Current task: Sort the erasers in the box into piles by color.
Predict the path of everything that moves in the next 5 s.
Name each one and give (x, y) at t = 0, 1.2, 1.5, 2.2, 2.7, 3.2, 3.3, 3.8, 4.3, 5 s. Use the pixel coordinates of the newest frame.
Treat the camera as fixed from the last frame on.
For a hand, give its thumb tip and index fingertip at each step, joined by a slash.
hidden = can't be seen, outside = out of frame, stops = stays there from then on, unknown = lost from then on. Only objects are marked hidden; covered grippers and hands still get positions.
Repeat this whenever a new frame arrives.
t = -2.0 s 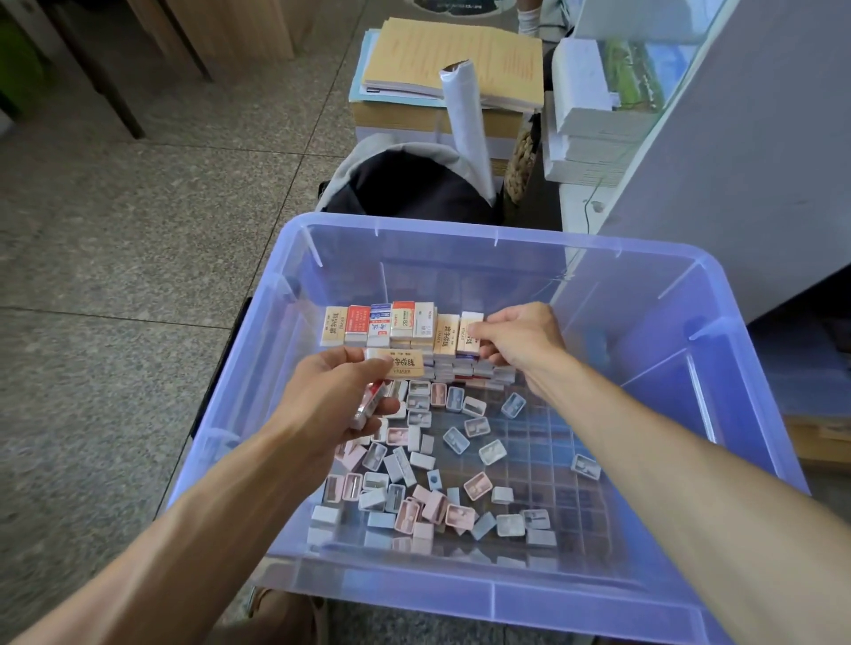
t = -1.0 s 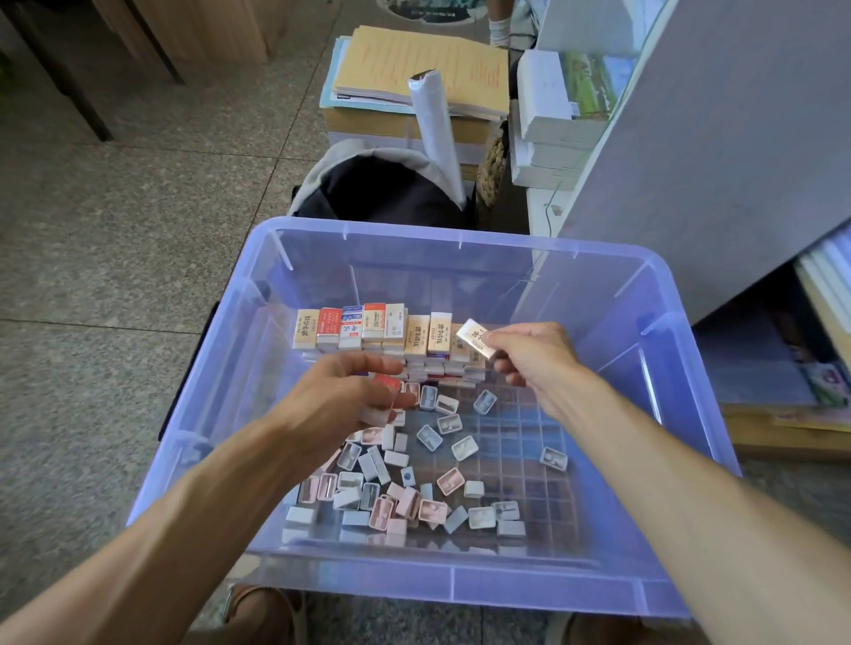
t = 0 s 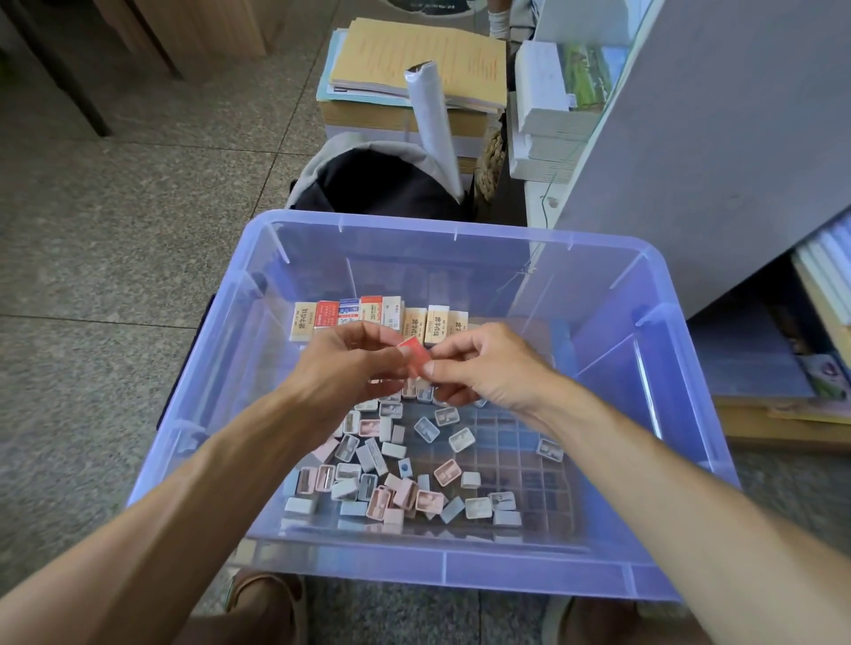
red-sleeved eraser: (415, 355) (457, 322) stops
white-sleeved eraser: hidden hidden hidden (404, 364) (457, 311) (479, 306) (480, 305) (489, 305) (502, 304) (515, 302)
pile of pastel pencil sharpeners: (399, 463) (412, 456) (407, 458) (407, 458) (410, 450) (417, 454) (423, 455) (433, 452) (428, 455) (434, 448)
left hand: (414, 352)/(404, 347) (394, 479)/(408, 466) (405, 437)/(400, 433) (406, 387)/(401, 368) (358, 502)/(386, 447) (369, 479)/(381, 409) (381, 480)/(391, 419) (421, 463)/(422, 401) (397, 471)/(421, 441) (445, 516)/(483, 499)
right hand: (420, 372)/(419, 370) (454, 318)/(464, 338) (462, 316)/(467, 342) (406, 359)/(413, 364) (464, 295)/(465, 305) (486, 292)/(484, 303) (485, 291)/(484, 301) (497, 291)/(494, 302) (507, 292)/(506, 302) (524, 290)/(517, 300)

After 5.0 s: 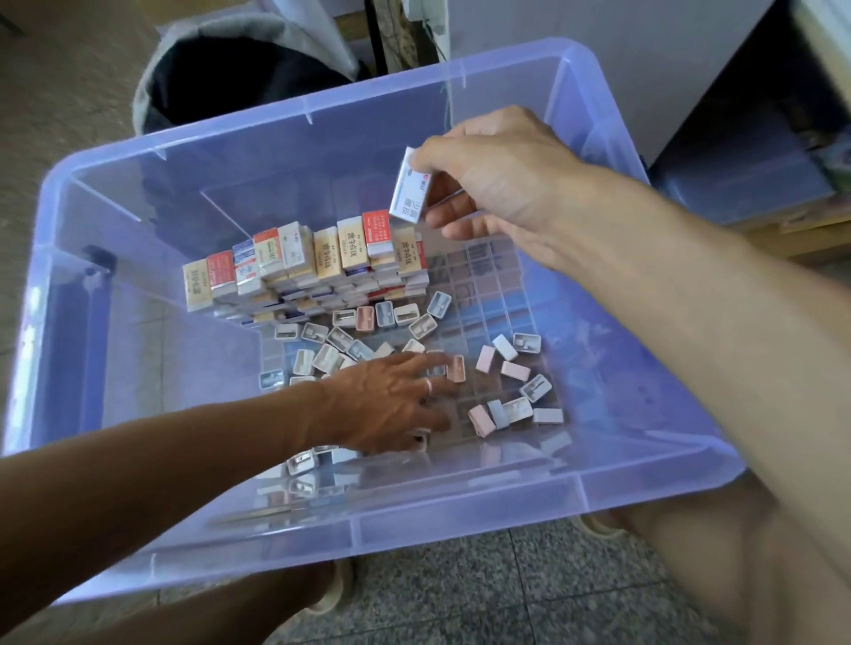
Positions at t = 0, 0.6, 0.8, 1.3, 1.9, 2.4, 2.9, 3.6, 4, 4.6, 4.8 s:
white-sleeved eraser: (411, 185) (405, 185) (404, 190) (387, 207) (389, 200) (432, 186) (431, 183) (379, 210) (283, 199) (161, 277) (147, 274)
pile of pastel pencil sharpeners: (392, 379) (400, 387) (401, 389) (388, 399) (415, 394) (424, 394) (422, 400) (392, 411) stops
left hand: (425, 442)/(462, 414) (417, 378)/(413, 328) (374, 379)/(372, 320) (340, 380)/(331, 330) (368, 368)/(352, 350) (501, 378)/(499, 340) (472, 352)/(476, 323) (316, 321)/(340, 322) (148, 345)/(186, 331) outside outside
right hand: (415, 165)/(414, 181) (413, 162)/(414, 176) (409, 168)/(412, 181) (394, 185)/(400, 196) (398, 178)/(403, 190) (436, 166)/(443, 178) (435, 165)/(443, 176) (393, 172)/(396, 186) (297, 185)/(306, 203) (192, 254)/(202, 263) (177, 284)/(199, 256)

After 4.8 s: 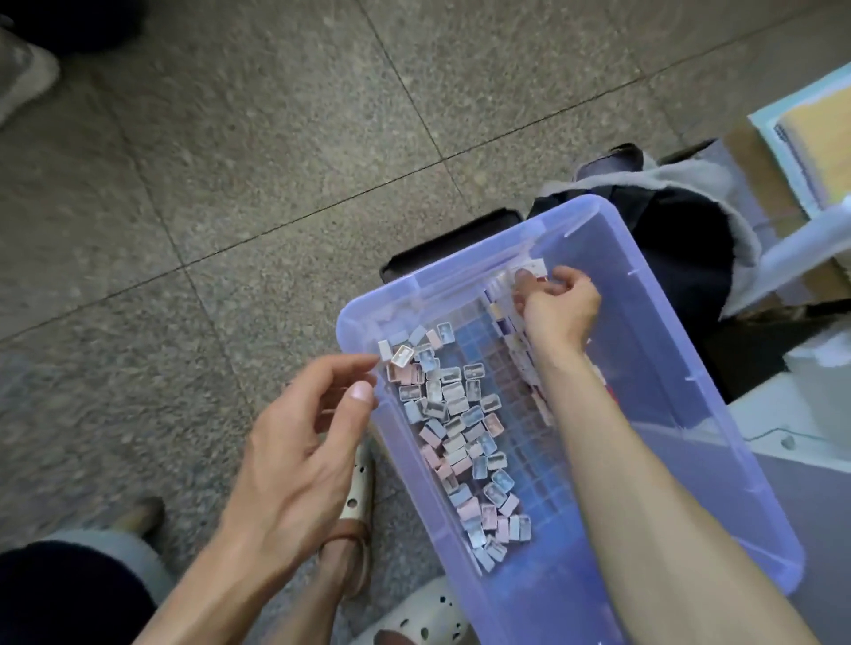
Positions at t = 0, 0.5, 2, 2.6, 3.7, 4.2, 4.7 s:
translucent purple plastic bin: (561, 446) (561, 446) (532, 478) outside outside outside outside
white-sleeved eraser: (531, 270) (528, 264) outside stops
left hand: (363, 389)/(384, 359) (337, 375)/(359, 355) (395, 594)/(347, 563) outside outside outside outside
right hand: (519, 270)/(542, 272) (521, 273)/(537, 271) (603, 292)/(600, 313) outside/(65, 258) outside outside outside

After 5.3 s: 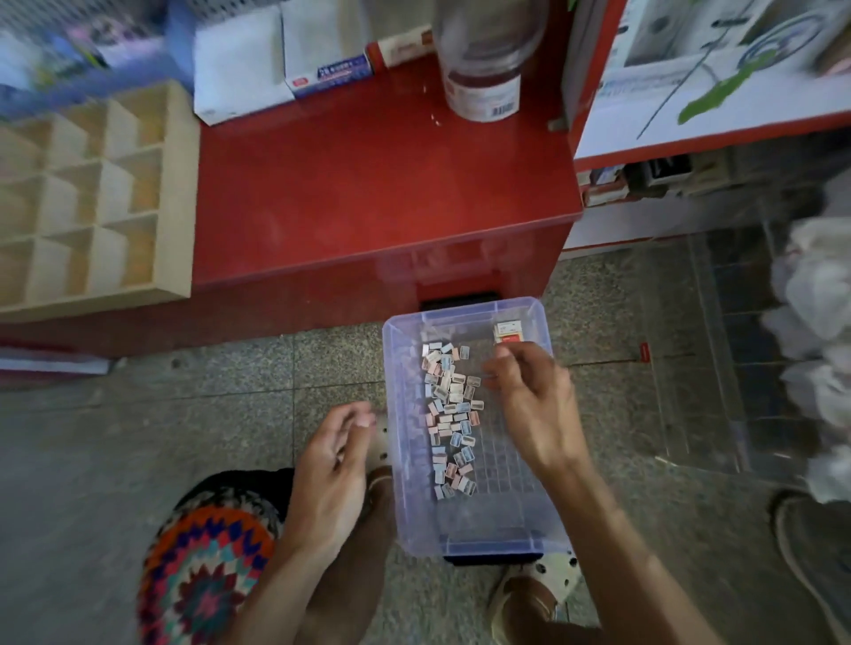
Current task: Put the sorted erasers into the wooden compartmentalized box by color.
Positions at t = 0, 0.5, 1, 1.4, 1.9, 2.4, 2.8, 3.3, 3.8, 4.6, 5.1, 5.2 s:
gray-white pencil sharpener: hidden hidden hidden hidden hidden hidden hidden (314, 356) (64, 292) (116, 247) (101, 239) (61, 240)
light blue pencil sharpener: hidden hidden hidden hidden (434, 386) (437, 387) (441, 375) (379, 327) (199, 268) (171, 265) (167, 261) (155, 259)
white pencil sharpener: hidden hidden hidden hidden hidden hidden hidden (372, 349) (207, 296) (180, 290) (174, 285) (163, 283)
left hand: (370, 406)/(380, 406) (347, 334)/(355, 343) (378, 371)/(383, 367) (384, 370)/(392, 365) (384, 369)/(391, 364) (382, 370)/(391, 364) (366, 353)/(374, 350) (321, 342)/(323, 334) (122, 297)/(101, 280) (152, 245)/(148, 231) (137, 238)/(137, 223) (112, 250)/(121, 231)
right hand: (502, 348)/(489, 351) (467, 300)/(453, 311) (437, 383)/(467, 372) (427, 386)/(454, 377) (424, 375)/(428, 374) (428, 382)/(424, 389) (446, 366)/(439, 370) (385, 303)/(371, 314) (203, 240)/(184, 249) (170, 238)/(160, 250) (162, 235)/(156, 251) (150, 232)/(142, 249)

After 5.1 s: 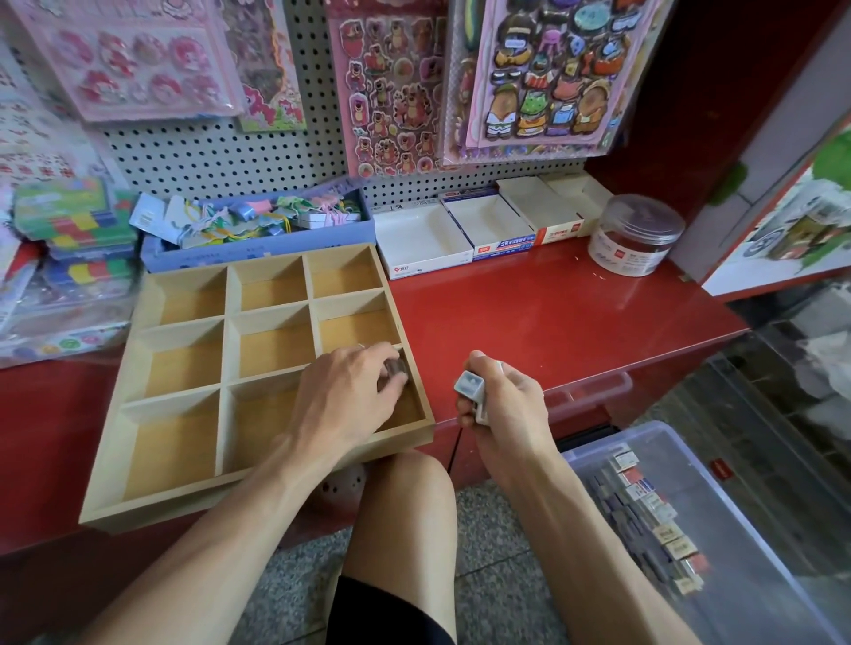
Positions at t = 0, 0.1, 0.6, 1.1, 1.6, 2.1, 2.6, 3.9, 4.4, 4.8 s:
light blue pencil sharpener: (469, 386) (457, 384) (417, 383) (381, 380) (389, 362) stops
white pencil sharpener: hidden hidden hidden (465, 372) (447, 357) (409, 350) (407, 352) (371, 367) stops
white pencil sharpener: (481, 412) (470, 411) (447, 408) (467, 411) (469, 409) (448, 398) (444, 391) (455, 381) (458, 376) (424, 357)
left hand: (407, 368)/(401, 354) (427, 374)/(421, 356) (423, 400)/(424, 369) (393, 380)/(388, 362) (400, 366)/(391, 349) (417, 366)/(424, 340) (416, 372)/(415, 341) (405, 371)/(406, 350) (463, 395)/(465, 363) (429, 379)/(427, 346)
right hand: (466, 358)/(465, 374) (454, 355)/(453, 373) (440, 344)/(421, 371) (460, 373)/(440, 361) (442, 358)/(445, 374) (416, 342)/(415, 365) (402, 341)/(411, 369) (447, 324)/(445, 368) (463, 317)/(445, 363) (415, 354)/(437, 381)

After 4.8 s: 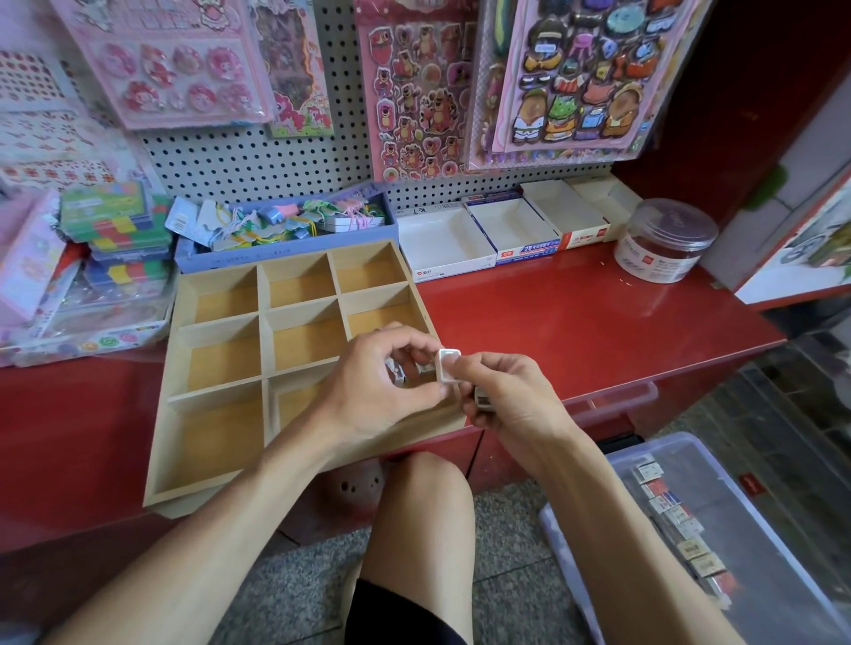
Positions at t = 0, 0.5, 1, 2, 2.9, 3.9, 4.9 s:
white pencil sharpener: (448, 364) (374, 373) (373, 378) hidden hidden hidden hidden
white pencil sharpener: (483, 398) (480, 377) (485, 366) (469, 372) (434, 374) hidden hidden
left hand: (454, 387)/(451, 354) (381, 382)/(377, 367) (386, 384)/(379, 360) (467, 384)/(473, 369) (453, 379)/(433, 383) (670, 556)/(661, 556) (635, 537)/(617, 525)
right hand: (439, 361)/(461, 388) (477, 378)/(460, 359) (479, 358)/(474, 359) (481, 371)/(472, 369) (624, 421)/(610, 418) (732, 618)/(730, 634) (589, 603)/(590, 596)

